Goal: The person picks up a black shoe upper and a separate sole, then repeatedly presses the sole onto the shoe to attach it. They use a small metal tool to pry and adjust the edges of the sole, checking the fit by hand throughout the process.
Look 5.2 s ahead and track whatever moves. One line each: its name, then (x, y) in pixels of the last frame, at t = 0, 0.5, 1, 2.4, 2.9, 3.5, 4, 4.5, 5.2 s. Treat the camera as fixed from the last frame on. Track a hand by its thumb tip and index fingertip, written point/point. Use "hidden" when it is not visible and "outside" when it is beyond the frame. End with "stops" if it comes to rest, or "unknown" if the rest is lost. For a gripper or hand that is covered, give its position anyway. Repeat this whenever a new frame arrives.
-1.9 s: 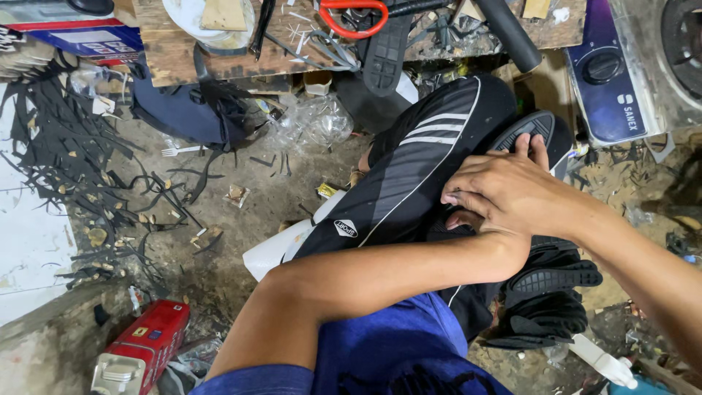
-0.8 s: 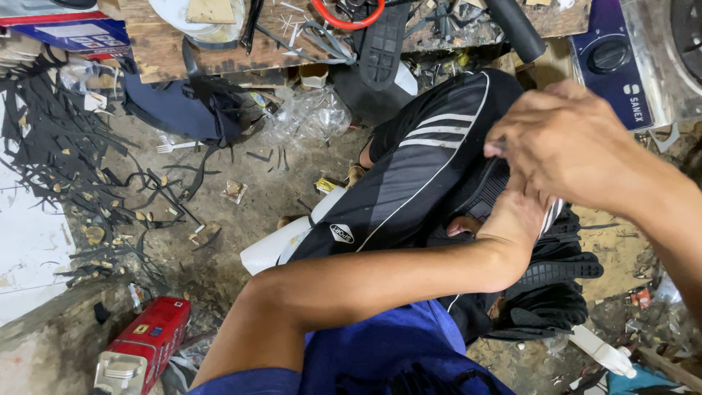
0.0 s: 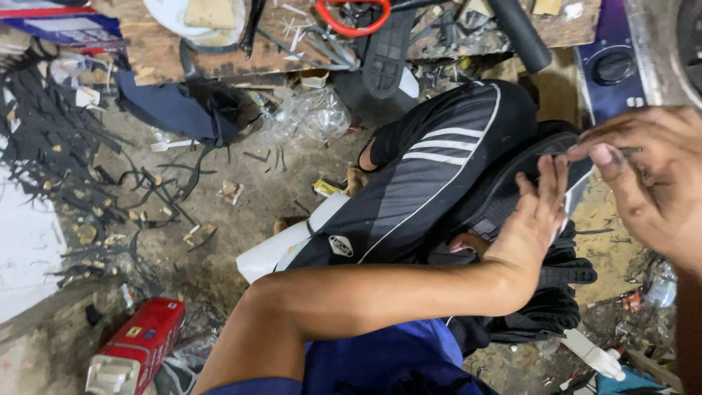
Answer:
black rubber sole: (507, 197) (501, 198) (495, 205) (507, 188) (496, 179) (489, 197) (485, 205) (481, 209) (472, 207)
thin metal tool: (620, 150) (605, 161) (546, 176) (601, 117) (621, 134) (587, 192) (533, 250) (561, 235) (502, 257)
left hand: (450, 239)/(563, 181) (448, 236)/(550, 186) (451, 242)/(550, 197) (511, 227)/(537, 190) (497, 221)/(520, 194) (493, 217)/(517, 188) (489, 206)/(515, 183) (452, 216)/(517, 184) (423, 225)/(508, 188)
right hand: (593, 143)/(582, 151) (615, 154)/(600, 158) (562, 173)/(544, 175) (584, 126)/(585, 128) (603, 139)/(600, 138) (589, 201)/(588, 196) (531, 260)/(535, 260) (562, 237)/(562, 231) (495, 271)/(502, 271)

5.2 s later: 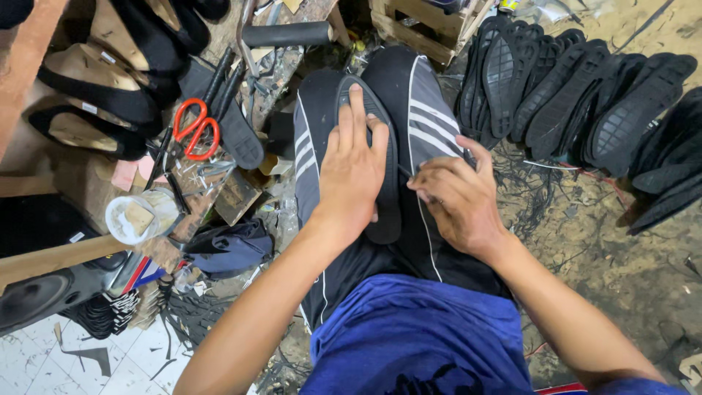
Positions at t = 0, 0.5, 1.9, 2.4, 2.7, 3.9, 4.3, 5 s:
black rubber sole: (373, 160) (381, 168) (383, 167) (382, 170) (374, 179) (336, 174) (331, 171) (292, 200)
thin metal tool: (410, 177) (409, 215) (413, 155) (411, 224) (414, 236) hidden hidden (415, 206)
left hand: (362, 203)/(372, 126) (358, 198)/(370, 118) (366, 214)/(388, 162) (368, 214)/(388, 162) (368, 208)/(392, 150) (399, 163)/(416, 121) (414, 138)/(423, 119) (386, 125)/(386, 110)
right hand: (421, 190)/(416, 187) (417, 222)/(411, 215) (414, 161)/(410, 159) (422, 238)/(415, 231) (422, 249)/(415, 243) (380, 239)/(380, 237) (369, 224)/(371, 222) (380, 191)/(387, 194)

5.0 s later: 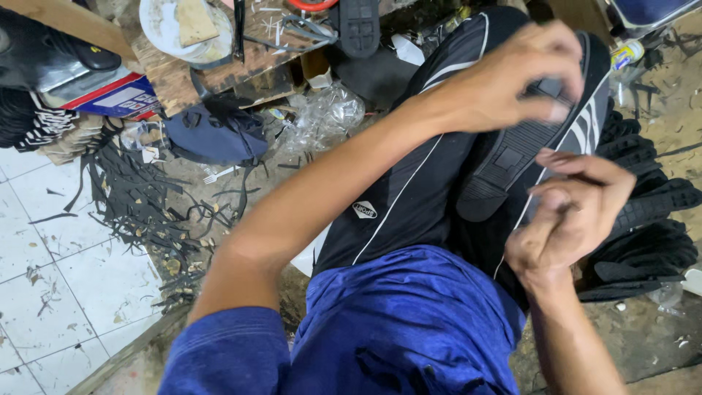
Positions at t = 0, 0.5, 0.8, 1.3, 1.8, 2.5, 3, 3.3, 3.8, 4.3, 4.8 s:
black rubber sole: (524, 132) (610, 139) (615, 170) (619, 163) outside stops
black shoe upper with tan underside: (463, 181) (526, 134) (515, 127) (438, 54) (441, 64) (484, 99) (478, 104) (475, 102) (487, 113) (483, 112) (461, 92)
thin metal tool: (565, 207) hidden hidden hidden (590, 177) (625, 146) (616, 136) (601, 137) (642, 129) (626, 128) (700, 131)
left hand: (547, 110)/(553, 95) (550, 67)/(549, 62) (526, 53)/(536, 47) outside outside (487, 59)/(490, 5) (480, 61)/(484, 6) (472, 60)/(476, 10) (491, 81)/(500, 23) (486, 76)/(496, 18) (446, 38)/outside
right hand: (532, 173)/(530, 179) (569, 192)/(592, 158) (568, 214)/(576, 182) (552, 194)/(576, 162) (616, 186)/(608, 181) (609, 114)/(601, 102) (598, 105)/(592, 100) (599, 108)/(585, 102) (634, 104)/(615, 97) (618, 95)/(604, 92) outside/(637, 129)

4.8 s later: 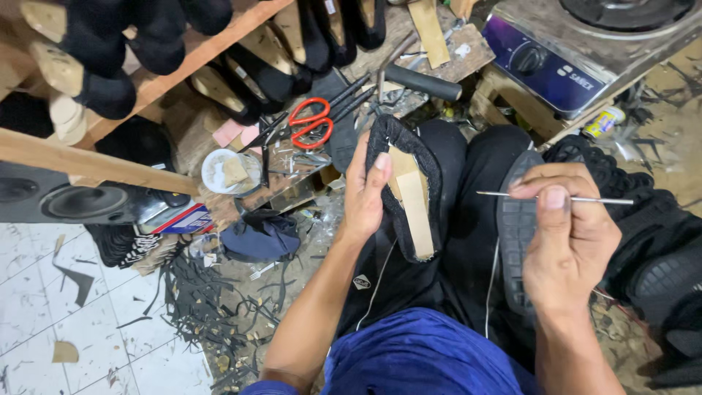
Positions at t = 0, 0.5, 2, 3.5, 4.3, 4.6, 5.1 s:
black shoe upper with tan underside: (409, 189) (422, 186) (416, 164) (431, 181) (413, 172) (411, 170) (418, 173)
thin metal tool: (555, 197) (468, 213) (457, 213) (462, 194) (503, 171) (471, 186) (455, 170)
left hand: (385, 158)/(388, 128) (384, 132)/(411, 108) (385, 100)/(400, 96) (414, 131)/(434, 111) (372, 113)/(410, 96) (370, 110)/(404, 99) (383, 117)/(406, 114)
right hand: (552, 187)/(519, 200) (457, 205)/(445, 198) (449, 207)/(439, 208) (458, 191)/(446, 178) (488, 161)/(473, 157) (457, 178)/(444, 168) (446, 174)/(432, 164)

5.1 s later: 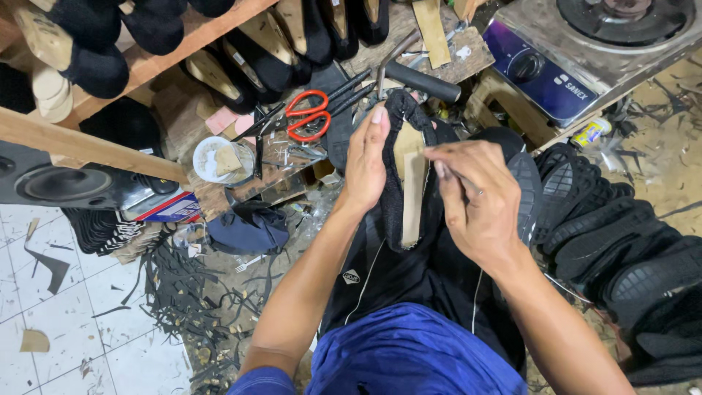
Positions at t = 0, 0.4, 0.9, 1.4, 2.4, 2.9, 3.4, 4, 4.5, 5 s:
black rubber sole: (526, 203) (526, 203) (526, 203) (526, 203) (655, 250) (614, 239) (615, 223) (401, 182) (401, 187) (407, 186)
black shoe upper with tan underside: (410, 170) (405, 173) (414, 171) (418, 172) (391, 178) (391, 170) (413, 178) (391, 221) (391, 220) (390, 213)
thin metal tool: (448, 168) (536, 156) (562, 225) (564, 221) (526, 244) (506, 243) (488, 228) (463, 206) stops
left hand: (379, 112)/(402, 111) (369, 112)/(405, 101) (385, 106)/(406, 110) (387, 111)/(421, 105) (374, 117)/(393, 131) (376, 120)/(401, 119) (388, 121)/(416, 113) (377, 120)/(413, 105) (417, 149)/(417, 113) (417, 148)/(419, 115)
right hand: (439, 172)/(425, 160) (511, 157)/(494, 153) (558, 219)/(543, 222) (562, 218)/(547, 222) (520, 242)/(547, 227) (482, 252)/(533, 228) (521, 237)/(513, 219) (443, 203)/(433, 193) (437, 206)/(428, 196) (438, 208)/(429, 199)

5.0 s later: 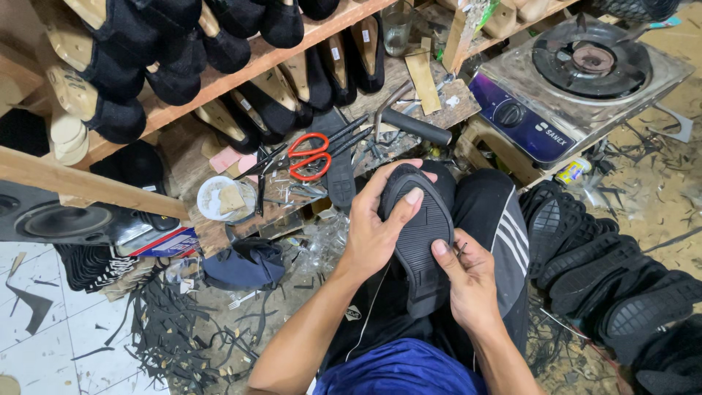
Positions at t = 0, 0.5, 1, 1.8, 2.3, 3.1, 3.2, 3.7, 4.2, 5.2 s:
black rubber sole: (420, 236) (406, 221) (377, 206) (361, 196) (360, 201) (381, 223) (404, 237) (452, 270) (441, 262) (449, 250)
black shoe upper with tan underside: (395, 252) (392, 256) (373, 215) (355, 206) (354, 211) (377, 232) (401, 244) (440, 271) (428, 261) hidden
thin metal tool: (457, 246) hidden hidden hidden hidden hidden hidden (452, 327) (449, 309) (457, 291)
left hand: (419, 193)/(420, 163) (393, 182)/(395, 157) (346, 158)/(334, 134) (321, 150)/(314, 142) (317, 157)/(310, 147) (358, 171)/(353, 150) (393, 189)/(392, 166) (467, 239)/(470, 215) (451, 222)/(453, 205) (435, 271)/(453, 220)
right hand: (437, 245)/(428, 237) (402, 258)/(444, 226) (391, 262)/(407, 230) (398, 262)/(442, 216) (396, 259)/(413, 236) (415, 290)/(419, 259) (424, 311)/(424, 261) (442, 333)/(460, 284) (435, 327)/(449, 266) (439, 318)/(461, 242)

